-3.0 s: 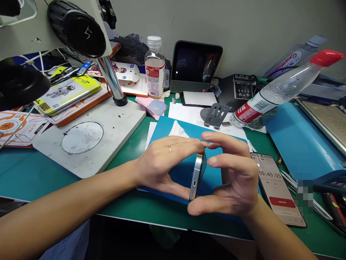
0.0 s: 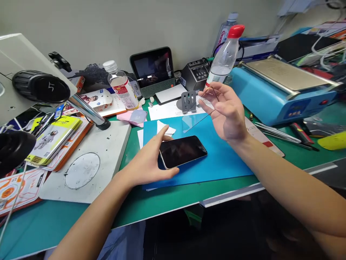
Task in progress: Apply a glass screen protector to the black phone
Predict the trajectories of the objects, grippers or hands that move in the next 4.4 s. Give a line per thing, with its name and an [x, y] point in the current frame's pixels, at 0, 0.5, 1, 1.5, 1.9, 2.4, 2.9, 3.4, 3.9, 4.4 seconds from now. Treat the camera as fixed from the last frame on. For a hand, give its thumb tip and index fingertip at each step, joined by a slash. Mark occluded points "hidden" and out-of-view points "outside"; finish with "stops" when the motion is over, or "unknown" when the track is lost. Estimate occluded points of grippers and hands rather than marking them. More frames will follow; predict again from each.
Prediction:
black smartphone: [183, 152] [193, 154] stops
clear glass screen protector: [198, 112] [200, 118] [199, 122] [205, 123] [208, 124] [208, 124] [205, 125] [204, 123] stops
white cleaning wipe: [165, 129] [165, 129] [160, 139] [183, 152] [191, 157] [205, 147] [200, 145] [179, 147] [166, 152] [188, 162]
left hand: [177, 169]/[170, 126] [179, 158]/[178, 137] [161, 137]/[161, 139] [216, 196]/[193, 152] [225, 198]/[199, 156] [249, 181]/[218, 148] [240, 178]/[208, 144] [219, 175]/[187, 145] [201, 181]/[174, 149] [239, 219]/[197, 162]
right hand: [211, 106]/[211, 87] [215, 103]/[217, 100] [218, 99]/[219, 98] [218, 98]/[215, 100] [220, 100]/[217, 100] [218, 99]/[213, 102] [214, 102]/[209, 103] [212, 102]/[206, 104] [209, 104]/[203, 104] [211, 104]/[203, 105]

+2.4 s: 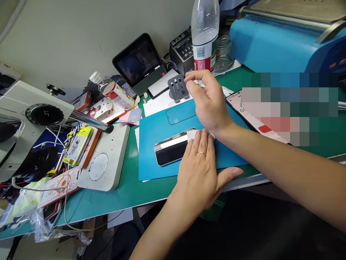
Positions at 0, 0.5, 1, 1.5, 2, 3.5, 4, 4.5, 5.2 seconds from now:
clear glass screen protector: [185, 111] [181, 112] [178, 111] [175, 111] [175, 112] [178, 112] [177, 113] [184, 114] [178, 115]
white cleaning wipe: [196, 135] [190, 134] [167, 139] [154, 146] [176, 153] [155, 150] [190, 141] [163, 149] [182, 143]
left hand: [245, 170]/[211, 134] [235, 167]/[199, 131] [206, 165]/[177, 136] [186, 171]/[163, 142] [228, 212]/[186, 153] [187, 174]/[163, 145] [254, 196]/[203, 137] [189, 173]/[167, 142] [228, 174]/[189, 136]
right hand: [188, 80]/[185, 84] [183, 84]/[179, 87] [181, 86]/[175, 89] [179, 89]/[173, 90] [178, 88]/[172, 91] [180, 84]/[177, 92] [176, 86]/[176, 92] [182, 82]/[179, 92] [177, 88]/[176, 94]

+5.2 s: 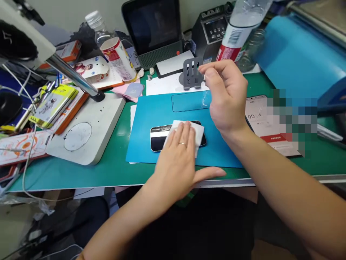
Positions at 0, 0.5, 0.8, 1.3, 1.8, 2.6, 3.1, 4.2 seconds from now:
clear glass screen protector: [193, 101] [186, 101] [185, 101] [189, 99] [189, 97] [189, 100] [177, 95] [194, 87]
white cleaning wipe: [187, 133] [190, 127] [167, 135] [172, 134] [173, 145] [131, 103] stops
left hand: [225, 173]/[193, 127] [239, 166]/[200, 122] [198, 164]/[175, 129] [202, 168]/[187, 133] [174, 155]/[184, 153] [165, 109]/[166, 98] [177, 120]/[170, 91] [180, 126]/[175, 101]
right hand: [206, 66]/[201, 74] [195, 80]/[189, 81] [192, 84]/[187, 82] [187, 104]/[191, 82] [186, 105]/[188, 87] [185, 103]/[185, 85] [184, 87]/[186, 87] [223, 51]/[191, 54]

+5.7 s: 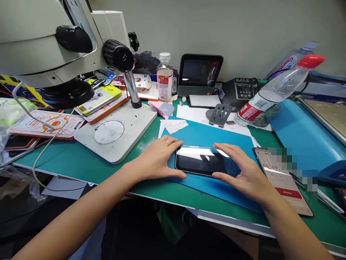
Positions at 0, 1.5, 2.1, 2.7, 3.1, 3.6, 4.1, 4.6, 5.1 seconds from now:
clear glass screen protector: [206, 159] [202, 160] [203, 160] [202, 160] [203, 161] [203, 161] [202, 161] [199, 163] [198, 163]
left hand: [187, 178]/[187, 145] [183, 170]/[184, 150] [182, 169]/[183, 150] [182, 174]/[185, 146] [181, 168]/[187, 148] [182, 172]/[187, 148] [181, 170]/[187, 148] stops
right hand: [212, 170]/[212, 144] [214, 178]/[213, 148] [213, 178]/[214, 153] [213, 179]/[214, 152] [213, 179]/[213, 154] [212, 180]/[213, 152] [213, 179]/[213, 152] [210, 175]/[212, 152] [210, 177]/[211, 152]

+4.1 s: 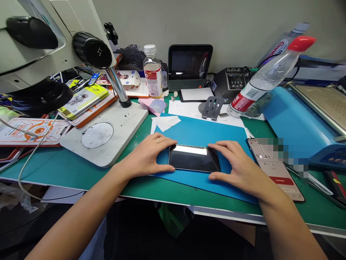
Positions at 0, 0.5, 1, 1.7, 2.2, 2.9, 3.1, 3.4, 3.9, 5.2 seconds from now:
clear glass screen protector: [194, 157] [191, 158] [190, 159] [207, 157] stops
white cleaning wipe: [168, 123] [168, 123] [168, 123] [172, 120] [187, 148] [198, 155] [209, 158] [178, 151] [180, 156] [174, 157]
left hand: [174, 168]/[179, 144] [173, 167]/[177, 140] [174, 167]/[177, 143] [168, 123]/[167, 126] [182, 159]/[183, 158] [198, 211]/[206, 164] [215, 223]/[217, 167] [189, 207]/[189, 159] [211, 226]/[192, 164] [199, 205]/[187, 165]
right hand: [207, 174]/[206, 146] [204, 170]/[205, 146] [204, 171]/[205, 146] [230, 163]/[211, 137] [245, 167]/[215, 136] [256, 176]/[217, 138] [255, 177]/[217, 138] [251, 177]/[214, 139] [247, 174]/[213, 138] [246, 174]/[211, 140]

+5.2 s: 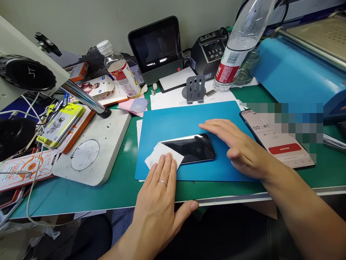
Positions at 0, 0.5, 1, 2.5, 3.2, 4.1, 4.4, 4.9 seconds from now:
white cleaning wipe: [164, 155] [188, 145] [187, 142] [199, 140] [172, 138] [173, 137] [183, 134] [185, 138]
left hand: [198, 199]/[178, 160] [221, 184]/[203, 150] [212, 172]/[201, 147] [243, 176]/[216, 143] [194, 160]/[184, 138] [196, 161]/[186, 139] [206, 158]/[196, 137] [206, 164]/[199, 141]
right hand: [234, 159]/[197, 126] [237, 158]/[198, 126] [239, 158]/[198, 126] [243, 153]/[198, 126] [244, 159]/[197, 128] [242, 161]/[196, 128] [242, 162]/[196, 129] [251, 168]/[198, 128]

